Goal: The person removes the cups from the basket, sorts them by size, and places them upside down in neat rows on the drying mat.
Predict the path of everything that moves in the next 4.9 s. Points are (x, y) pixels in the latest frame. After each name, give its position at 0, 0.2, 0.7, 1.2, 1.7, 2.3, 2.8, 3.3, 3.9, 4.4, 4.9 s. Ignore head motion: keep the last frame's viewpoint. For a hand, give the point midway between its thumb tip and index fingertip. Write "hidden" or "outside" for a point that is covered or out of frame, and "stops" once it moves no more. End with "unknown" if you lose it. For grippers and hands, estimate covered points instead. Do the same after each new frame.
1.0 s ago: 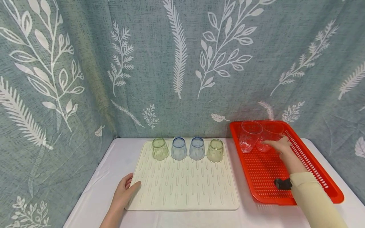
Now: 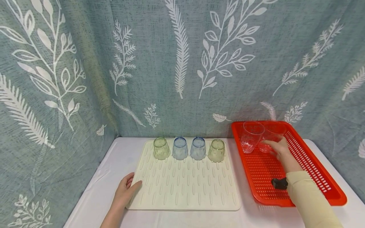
tall pink transparent cup: (271, 137) (271, 137) (275, 135) (284, 126) (285, 119) (255, 132) (228, 150) (212, 163) (208, 169) (206, 174) (201, 177)
left hand: (131, 175) (131, 174) (132, 174) (132, 175) (132, 175) (132, 174) (132, 174) (131, 174) (137, 171) (166, 166) (183, 170)
right hand: (255, 136) (257, 136) (262, 133) (273, 126) (271, 122) (243, 134) (219, 153) (204, 165) (201, 170) (199, 175) (198, 178)

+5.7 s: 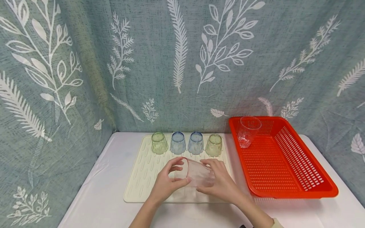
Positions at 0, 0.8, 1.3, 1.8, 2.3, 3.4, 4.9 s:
tall pink transparent cup: (194, 173) (195, 168) (194, 168) (189, 166) (179, 160) (159, 161) (156, 163)
left hand: (180, 166) (169, 162) (168, 163) (158, 162) (129, 165) (126, 171) (126, 171)
right hand: (192, 173) (200, 163) (197, 164) (194, 161) (183, 153) (151, 153) (151, 155)

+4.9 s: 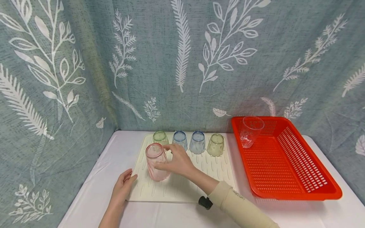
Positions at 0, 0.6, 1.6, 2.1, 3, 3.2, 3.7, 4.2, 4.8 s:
tall clear cup: (250, 132) (250, 132) (250, 132) (250, 132) (250, 132) (250, 132) (250, 132) (252, 132) (257, 126)
right hand: (153, 155) (180, 137) (239, 113) (250, 122) (244, 136) (242, 136) (241, 135) (242, 133) (246, 128)

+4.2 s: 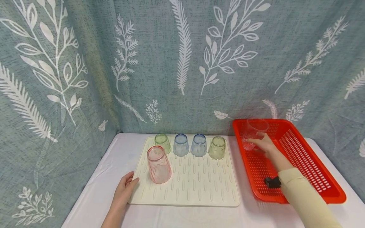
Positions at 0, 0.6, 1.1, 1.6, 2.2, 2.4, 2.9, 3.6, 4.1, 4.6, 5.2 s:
tall clear cup: (254, 134) (259, 128) (263, 121) (258, 123) (241, 137) (233, 144) (220, 157) (211, 168) (211, 171) (205, 176) (199, 181)
left hand: (129, 173) (129, 173) (129, 173) (129, 172) (129, 172) (129, 173) (129, 173) (129, 172) (131, 165) (173, 174) (187, 174)
right hand: (243, 136) (247, 130) (249, 123) (244, 127) (229, 141) (222, 147) (210, 159) (204, 174) (205, 178) (199, 177) (198, 181)

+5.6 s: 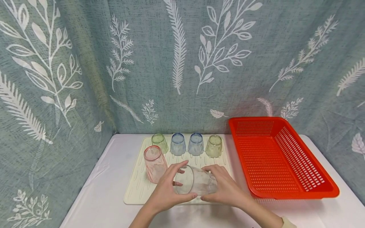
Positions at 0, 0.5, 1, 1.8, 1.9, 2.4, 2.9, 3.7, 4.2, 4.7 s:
tall clear cup: (194, 181) (198, 179) (197, 174) (195, 173) (194, 173) (199, 166) (195, 161) (189, 163) stops
left hand: (186, 175) (180, 172) (171, 168) (170, 168) (169, 169) (145, 168) (126, 162) (130, 169) (131, 170) unknown
right hand: (194, 182) (195, 177) (202, 170) (202, 167) (202, 167) (205, 158) (194, 152) (181, 152) (178, 152) (177, 152)

